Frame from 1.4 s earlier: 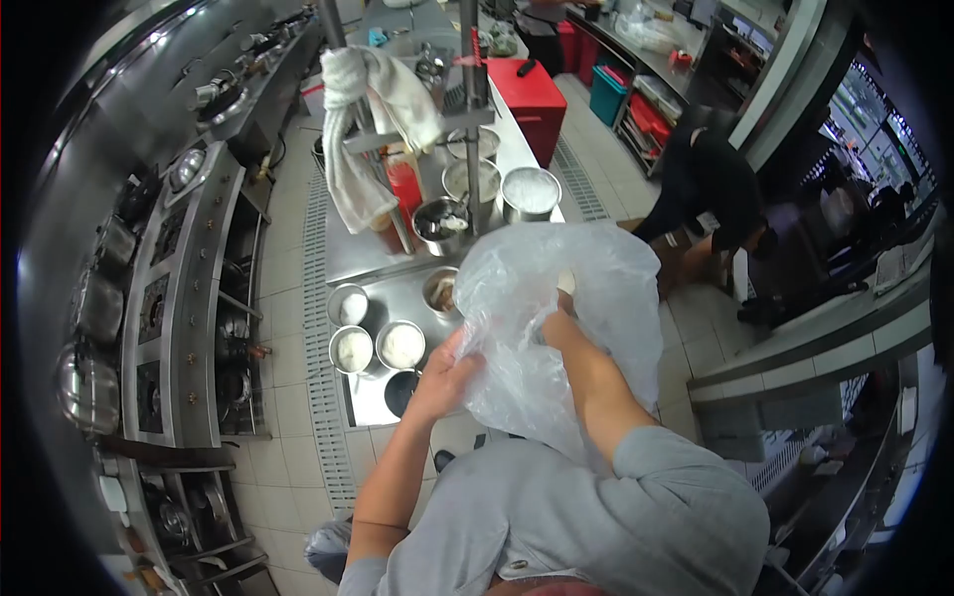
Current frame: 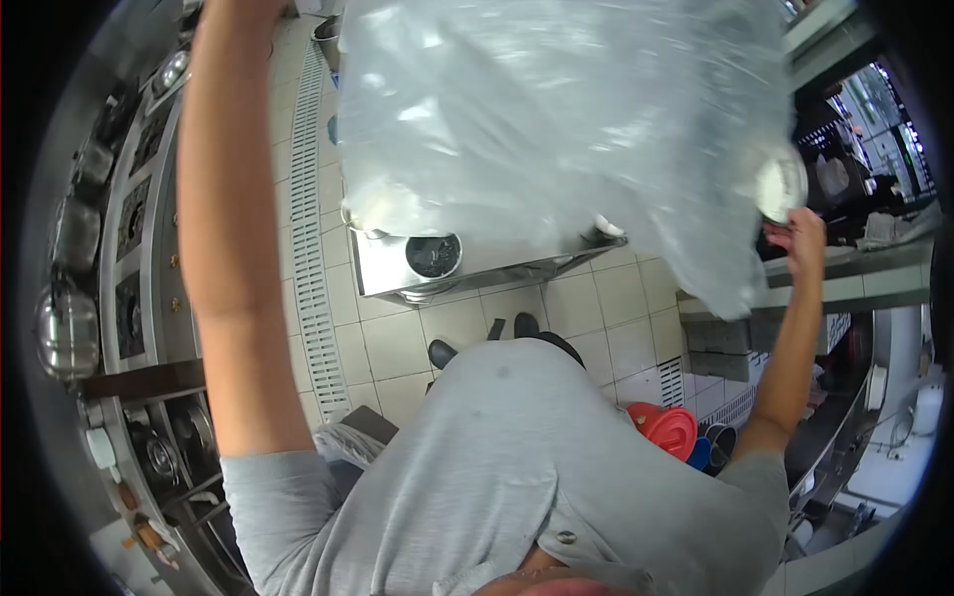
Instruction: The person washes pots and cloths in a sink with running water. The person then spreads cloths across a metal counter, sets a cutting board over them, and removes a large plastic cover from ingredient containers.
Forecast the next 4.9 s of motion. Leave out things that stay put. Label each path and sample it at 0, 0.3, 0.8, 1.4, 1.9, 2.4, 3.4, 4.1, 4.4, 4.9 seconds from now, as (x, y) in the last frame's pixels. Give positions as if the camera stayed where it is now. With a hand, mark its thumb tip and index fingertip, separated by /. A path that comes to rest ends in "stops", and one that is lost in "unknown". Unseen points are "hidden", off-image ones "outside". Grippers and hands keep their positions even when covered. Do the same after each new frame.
large clear plastic bag: (559, 127) (328, 97) (113, 295) (192, 405) (819, 252) (843, 273) (641, 555) outside outside outside
steel bowl of flour: (780, 185) (649, 196) (548, 214) stops
right hand: (791, 208)/(781, 207) (686, 218)/(677, 222) (577, 230)/(574, 238) (634, 216)/(644, 207) (721, 334)/(798, 212) (843, 318)/(849, 313) (593, 577)/(588, 580) outside outside outside

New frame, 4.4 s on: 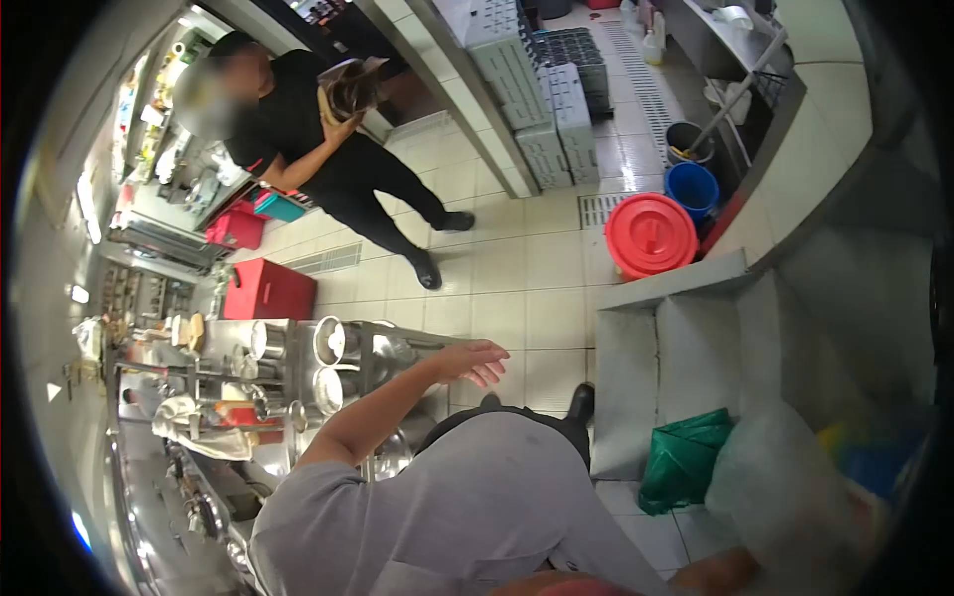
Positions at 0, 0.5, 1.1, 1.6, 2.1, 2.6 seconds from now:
large clear plastic bag: (787, 492) (788, 464) (791, 502) (785, 479) hidden hidden
left hand: (499, 356)/(505, 361) (500, 363)/(513, 375) (495, 368)/(509, 379) (434, 420)/(452, 416) (358, 492)/(364, 483) (311, 494)/(312, 485)
right hand: (783, 494)/(779, 498) (778, 494)/(774, 498) (756, 471)/(752, 476) (738, 493)/(738, 499) (467, 497)/(470, 488) (401, 496)/(404, 493)

